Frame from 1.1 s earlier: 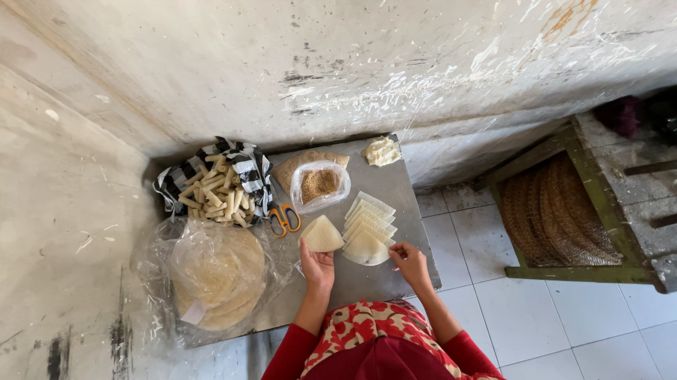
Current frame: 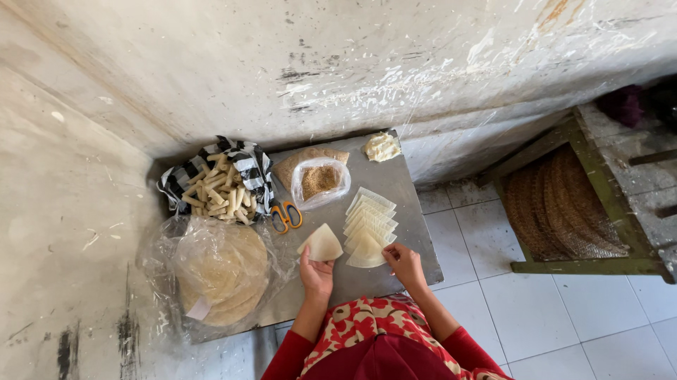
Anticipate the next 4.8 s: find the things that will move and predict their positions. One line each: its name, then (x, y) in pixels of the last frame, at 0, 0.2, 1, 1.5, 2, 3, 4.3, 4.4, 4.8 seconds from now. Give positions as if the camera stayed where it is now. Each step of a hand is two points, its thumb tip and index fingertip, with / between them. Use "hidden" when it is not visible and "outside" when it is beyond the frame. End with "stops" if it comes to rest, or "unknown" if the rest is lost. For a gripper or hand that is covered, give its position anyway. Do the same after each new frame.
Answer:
pale triangular pastry wrapper stack: (322, 244) (319, 244) (344, 253) (350, 251) (345, 246) (349, 237) (330, 249) stops
pale triangular pastry wrapper: hidden hidden hidden hidden hidden (354, 232) (385, 228) (379, 236) (370, 252)
left hand: (305, 247)/(315, 236) (302, 248)/(312, 237) (318, 253)/(332, 239) (328, 252)/(336, 236) (324, 251)/(330, 234) (325, 243)/(342, 227) (306, 252)/(315, 245) stops
right hand: (384, 252)/(385, 251) (383, 253)/(385, 251) (370, 263)/(371, 263) (370, 259)/(371, 258) (366, 254)/(371, 254) (354, 252)/(354, 248) (394, 227)/(395, 226) (390, 237)/(391, 234) (373, 270)/(370, 262)

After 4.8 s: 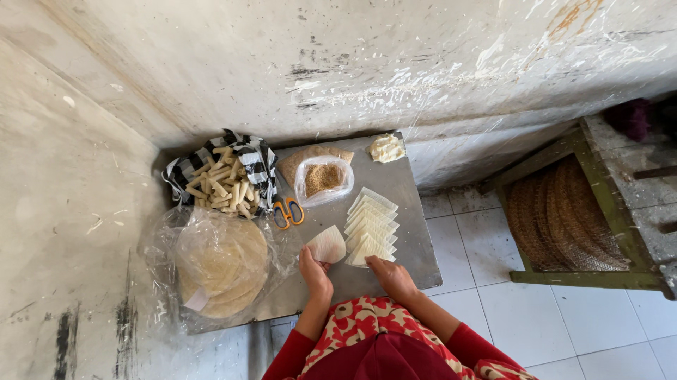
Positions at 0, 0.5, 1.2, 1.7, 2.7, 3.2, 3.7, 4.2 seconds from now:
pale triangular pastry wrapper stack: (327, 245) (327, 247) (366, 267) (367, 269) (374, 272) stops
left hand: (302, 247)/(312, 241) (305, 247)/(312, 243) (358, 265)/(350, 267) (360, 266)/(348, 259) (366, 271)/(349, 249) (368, 268)/(350, 245) (370, 275)/(356, 250) (368, 274)/(354, 252)
right hand: (372, 267)/(369, 259) (366, 271)/(365, 262) (376, 260)/(379, 252) (377, 261)/(380, 251) (431, 174)/(402, 160) (439, 162)/(412, 147) (415, 207)/(406, 204) (388, 255)/(377, 255)

